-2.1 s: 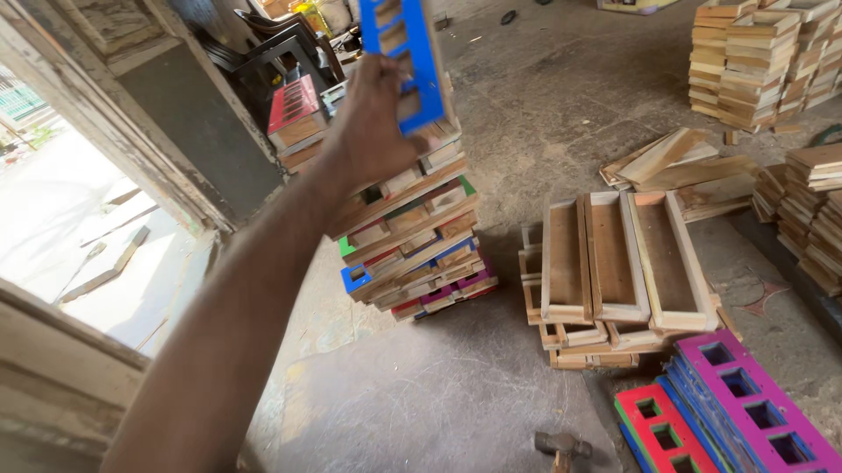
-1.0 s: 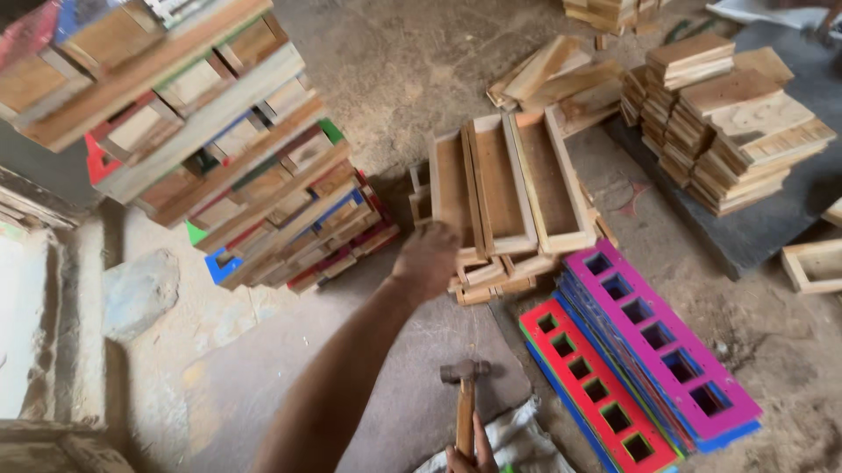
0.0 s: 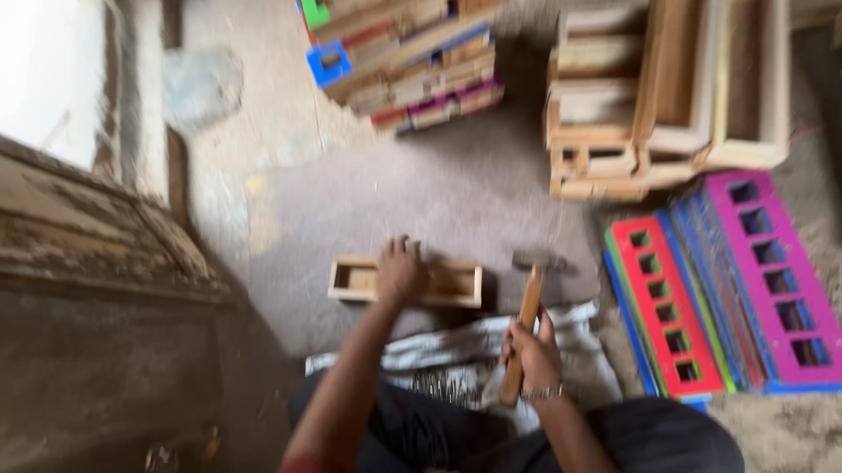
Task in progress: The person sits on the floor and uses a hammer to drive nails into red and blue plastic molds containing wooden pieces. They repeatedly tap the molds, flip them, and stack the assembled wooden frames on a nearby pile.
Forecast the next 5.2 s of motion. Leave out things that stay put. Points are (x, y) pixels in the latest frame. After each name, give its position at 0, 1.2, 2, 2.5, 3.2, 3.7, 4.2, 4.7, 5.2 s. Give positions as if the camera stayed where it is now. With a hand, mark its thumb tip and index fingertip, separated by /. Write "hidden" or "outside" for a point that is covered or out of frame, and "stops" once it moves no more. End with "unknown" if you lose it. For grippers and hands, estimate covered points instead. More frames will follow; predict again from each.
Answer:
long wooden box frame: (405, 281) (392, 272) (435, 274) (449, 264) (429, 288) (416, 280) (418, 288) (405, 281) (419, 286)
red six-hole plastic plate: (663, 305) (663, 305) (663, 305) (663, 305) (663, 305) (649, 276) (638, 274) (423, 283) (429, 277)
wooden-handled hammer: (528, 319) (494, 281) (474, 364) (411, 330) (558, 318) (548, 300) stops
left hand: (427, 269)/(420, 250) (406, 267)/(402, 263) (390, 310)/(381, 300) (413, 303)/(404, 290) (377, 315)/(373, 321) (404, 307)/(407, 298) (405, 314)/(406, 303) (340, 298)/(344, 293) (374, 308)/(348, 288)
right hand: (513, 321)/(531, 305) (497, 304)/(516, 296) (466, 397)/(480, 373) (416, 355)/(429, 339) (534, 318)/(547, 318) (624, 309)/(653, 305) (613, 305)/(636, 299) (432, 305)/(431, 283) (461, 304)/(489, 255)

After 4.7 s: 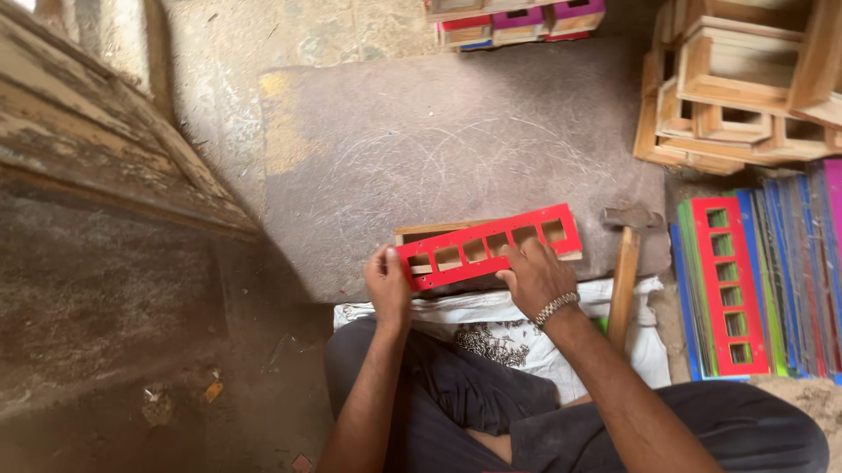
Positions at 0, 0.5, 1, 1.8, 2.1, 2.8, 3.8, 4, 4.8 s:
long wooden box frame: (476, 244) (493, 254) (488, 248) (486, 239) (483, 242) (486, 249) stops
left hand: (391, 250)/(392, 243) (425, 265)/(397, 238) (420, 275)/(401, 206) (419, 261)/(404, 235) (419, 266)/(409, 253) (488, 362)/(489, 350) (517, 275)/(521, 268) (540, 229)/(547, 221) (554, 218)/(559, 211)
right hand: (503, 276)/(506, 252) (532, 279)/(573, 230) (568, 263)/(543, 195) (552, 260)/(599, 199) (547, 269)/(593, 211) (592, 343)/(645, 303) (597, 329)/(636, 301) (594, 326)/(636, 298) (609, 300)/(612, 287)

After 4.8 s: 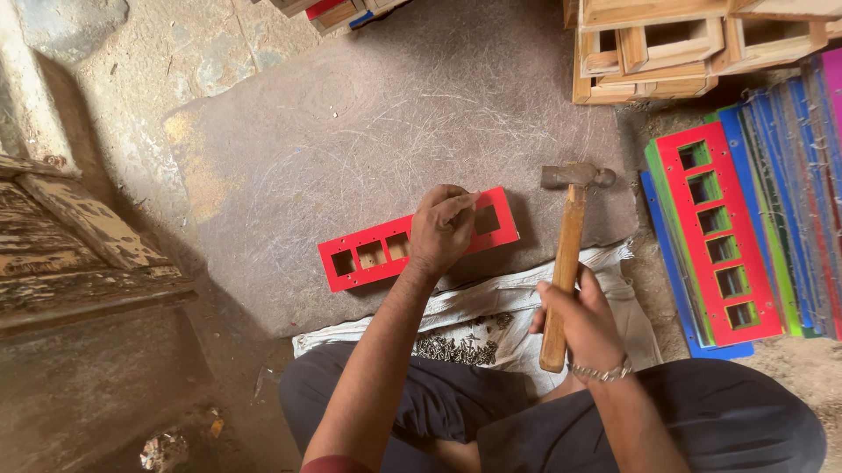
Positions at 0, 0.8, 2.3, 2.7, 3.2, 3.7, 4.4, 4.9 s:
wooden-handled hammer: (567, 256) (519, 255) (522, 232) (528, 253) (579, 290) (578, 294) (540, 248) (554, 278)
left hand: (472, 206)/(474, 198) (468, 207)/(446, 179) (451, 203)/(440, 183) (450, 206)/(438, 186) (380, 287)/(350, 216) (395, 305)/(367, 220) (476, 261)/(425, 211) (469, 270)/(414, 198)
right hand: (543, 285)/(551, 265) (523, 306)/(541, 255) (513, 284)/(525, 246) (524, 302)/(542, 256) (559, 311)/(595, 267) (557, 313)/(594, 269) (523, 290)/(544, 261) (543, 310)/(581, 263)

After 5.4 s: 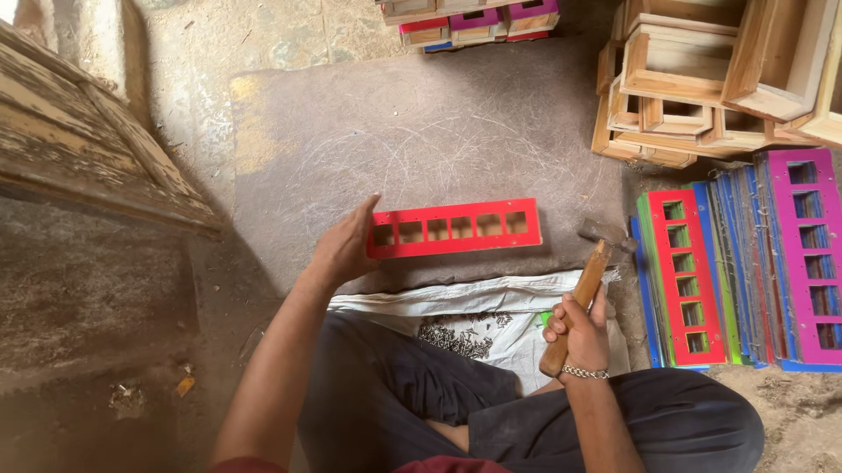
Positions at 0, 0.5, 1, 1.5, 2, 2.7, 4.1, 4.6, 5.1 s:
long wooden box frame: (453, 236) (478, 238) (478, 243) (478, 238) (478, 238) (477, 229) (474, 218) stops
red six-hole plastic plate: (451, 229) (477, 231) (478, 236) (477, 232) (477, 232) (476, 225) (472, 214) stops
wooden-handled hammer: (583, 292) (574, 302) (570, 306) (580, 310) (583, 307) (580, 295) (442, 231) (463, 212) (444, 230)
left hand: (385, 259)/(376, 194) (414, 261)/(376, 221) (424, 272)/(400, 249) (449, 359)/(453, 346) (461, 337)/(460, 337) (405, 210)/(406, 207) (406, 206)/(382, 185) (393, 206)/(373, 185) (391, 207)/(376, 187)
right hand: (566, 299)/(583, 278) (555, 304)/(581, 278) (551, 312)/(585, 287) (563, 313)/(592, 289) (564, 308)/(594, 284) (571, 293)/(582, 277) (446, 273)/(448, 230) (460, 274)/(460, 244) (446, 275)/(457, 235)

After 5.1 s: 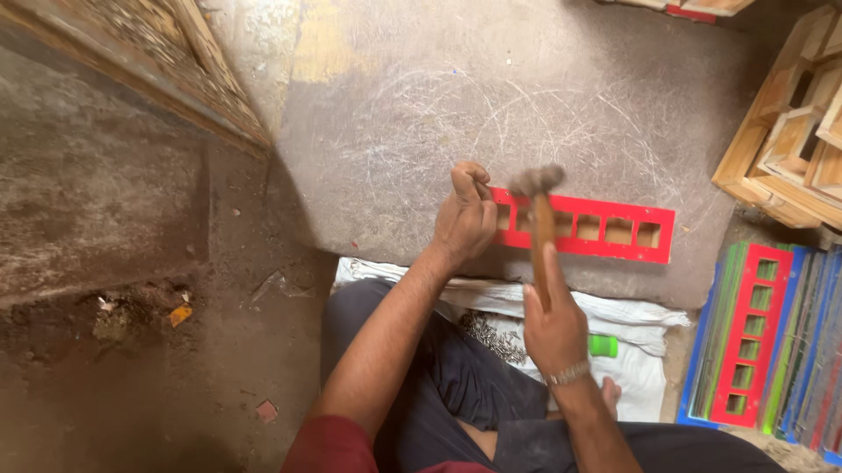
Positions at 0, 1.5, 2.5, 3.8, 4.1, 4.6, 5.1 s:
long wooden box frame: (576, 230) (500, 204) (566, 243) (570, 243) (567, 241) (571, 237) (481, 234)
red six-hole plastic plate: (576, 225) (504, 197) (541, 255) (542, 251) (539, 248) (544, 246) (483, 226)
wooden-handled hammer: (542, 239) (637, 354) (686, 403) (724, 452) (721, 427) (712, 423) (647, 338)
left hand: (485, 192)/(477, 166) (556, 251)/(583, 203) (597, 304)/(579, 244) (600, 306)/(574, 252) (595, 303)/(567, 247) (596, 302)/(581, 239) (554, 274)/(567, 226)
right hand: (530, 289)/(556, 249) (610, 368)/(655, 338) (638, 471)/(704, 442) outside outside/(724, 465) (653, 472)/(725, 451) (626, 358)/(664, 322)

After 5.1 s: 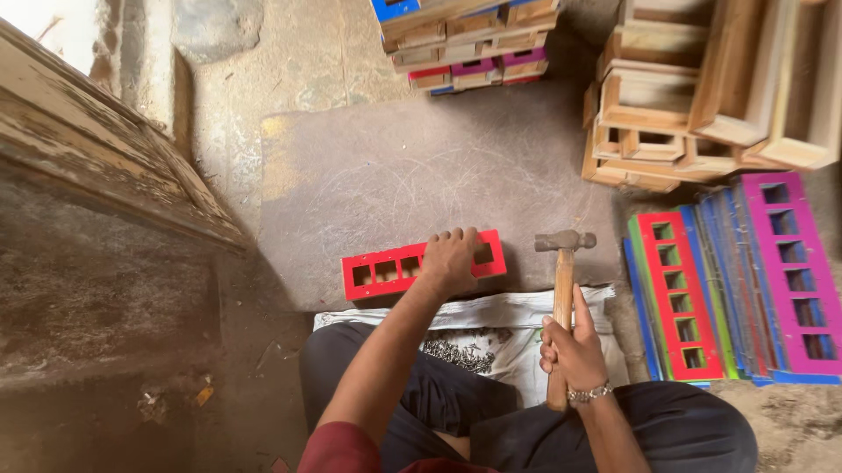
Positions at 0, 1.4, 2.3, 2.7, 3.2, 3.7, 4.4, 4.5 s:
wooden-handled hammer: (563, 305) (540, 315) (543, 300) (540, 300) (518, 274) (508, 259) (524, 242) (578, 233)
left hand: (476, 278)/(472, 237) (459, 276)/(460, 273) (470, 234)/(475, 227) (474, 235)/(475, 229) (471, 233)/(461, 212) (473, 235)/(454, 214) (462, 236)/(449, 212) (457, 238)/(449, 215)
right hand: (548, 325)/(576, 290) (526, 328)/(549, 293) (529, 312)/(549, 281) (524, 318)/(550, 284) (515, 320)/(527, 279) (508, 301)/(515, 259) (520, 285)/(533, 248) (543, 284)/(564, 260)

